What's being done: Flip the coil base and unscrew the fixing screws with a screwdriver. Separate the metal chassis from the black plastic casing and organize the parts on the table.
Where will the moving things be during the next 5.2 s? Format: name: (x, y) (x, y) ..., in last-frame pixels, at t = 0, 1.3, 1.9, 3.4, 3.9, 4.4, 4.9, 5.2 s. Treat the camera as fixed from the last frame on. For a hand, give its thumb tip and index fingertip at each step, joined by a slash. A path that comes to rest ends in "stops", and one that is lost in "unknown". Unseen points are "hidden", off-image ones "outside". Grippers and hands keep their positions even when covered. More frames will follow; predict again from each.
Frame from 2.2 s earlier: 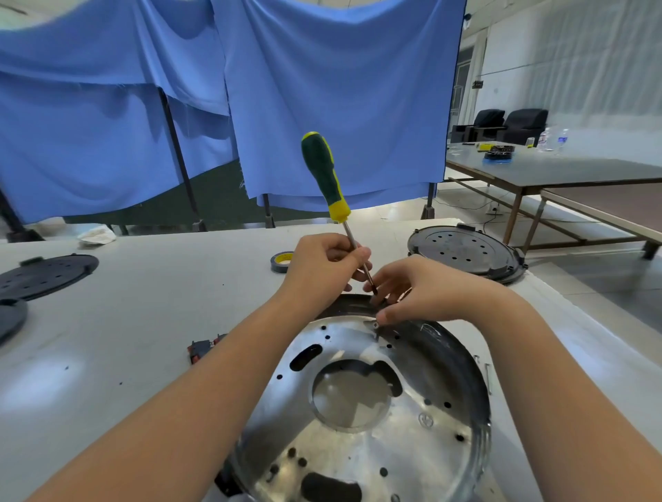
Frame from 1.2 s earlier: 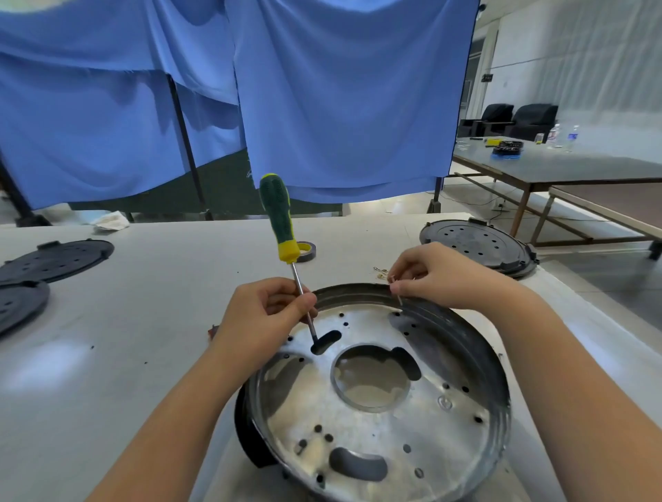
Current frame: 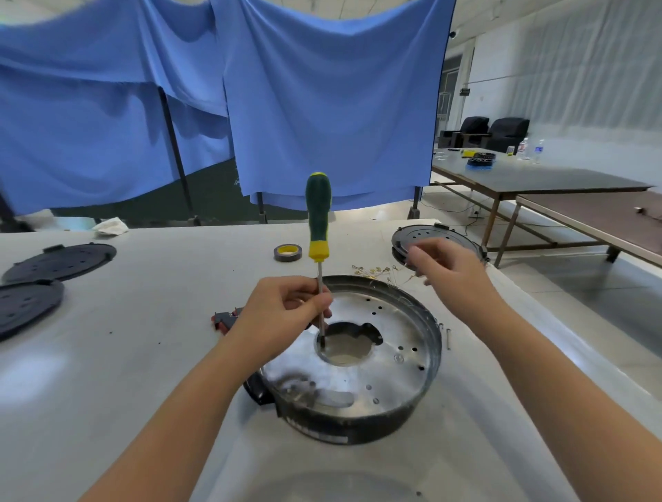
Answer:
green and yellow screwdriver: (319, 249) (452, 323) (405, 303) stops
round metal chassis: (348, 347) (344, 350) (345, 346) (275, 259) (283, 269) stops
left hand: (328, 297)/(333, 297) (276, 323)/(286, 317) (272, 312)/(275, 320) (243, 277)/(247, 283) (247, 289)/(232, 294) (263, 283)/(257, 284) (275, 350)/(275, 352) (273, 347)/(263, 354)
right hand: (408, 248)/(405, 246) (446, 312)/(459, 305) (411, 278)/(411, 299) (348, 290)/(341, 281) (348, 296)/(341, 287) (369, 292)/(360, 283) (404, 309)/(399, 306) (402, 310)/(399, 310)

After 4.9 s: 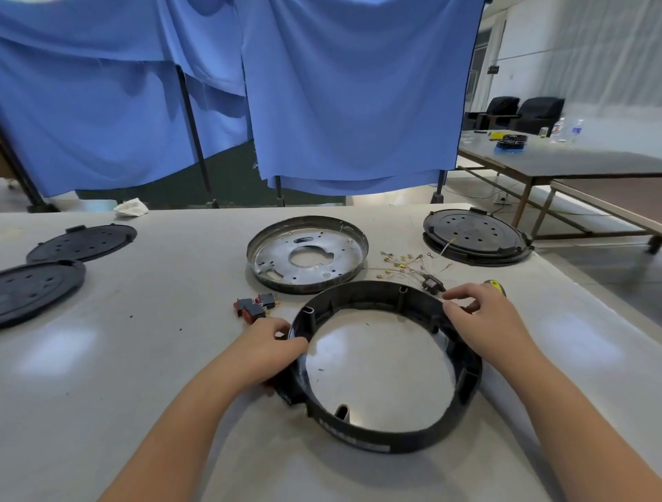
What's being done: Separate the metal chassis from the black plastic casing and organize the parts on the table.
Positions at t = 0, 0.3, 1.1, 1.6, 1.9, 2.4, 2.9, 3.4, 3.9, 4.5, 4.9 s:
black plastic ring casing: (381, 362) (377, 362) (358, 309) (347, 295) (334, 288) (326, 280) (304, 265) (317, 277) (330, 290) (332, 306) (299, 264)
small metal spacer: hidden hidden (397, 309) (397, 309) (397, 309) (397, 309) (397, 309) (397, 309) (420, 313) (449, 317) hidden
left hand: (302, 342)/(302, 344) (300, 338)/(289, 346) (287, 320)/(282, 329) (276, 313)/(268, 318) (265, 309)/(261, 317) (259, 305)/(256, 315) (246, 299)/(251, 308) (255, 298)/(257, 312) (261, 300)/(262, 312) (261, 305)/(266, 312) (238, 301)/(239, 305)
right hand: (445, 301)/(439, 298) (442, 302)/(439, 302) (442, 289)/(430, 296) (373, 340)/(377, 336) (331, 447)/(321, 421) (321, 375)/(335, 381) (419, 314)/(422, 316) (433, 309)/(430, 301) (399, 305)/(394, 305) (449, 303)/(445, 304) (348, 315)/(344, 315)

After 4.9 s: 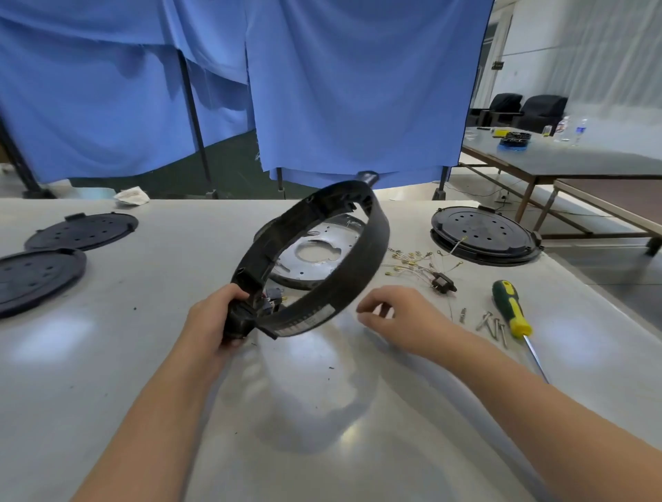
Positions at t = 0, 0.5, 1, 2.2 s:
black plastic ring casing: (310, 260) (307, 269) (355, 310) (367, 348)
left hand: (247, 295)/(248, 300) (244, 295)/(243, 302) (281, 310)/(276, 315) (288, 296)/(271, 334)
right hand: (359, 313)/(355, 312) (311, 314)/(315, 320) (443, 298)/(440, 300) (468, 304)/(455, 301)

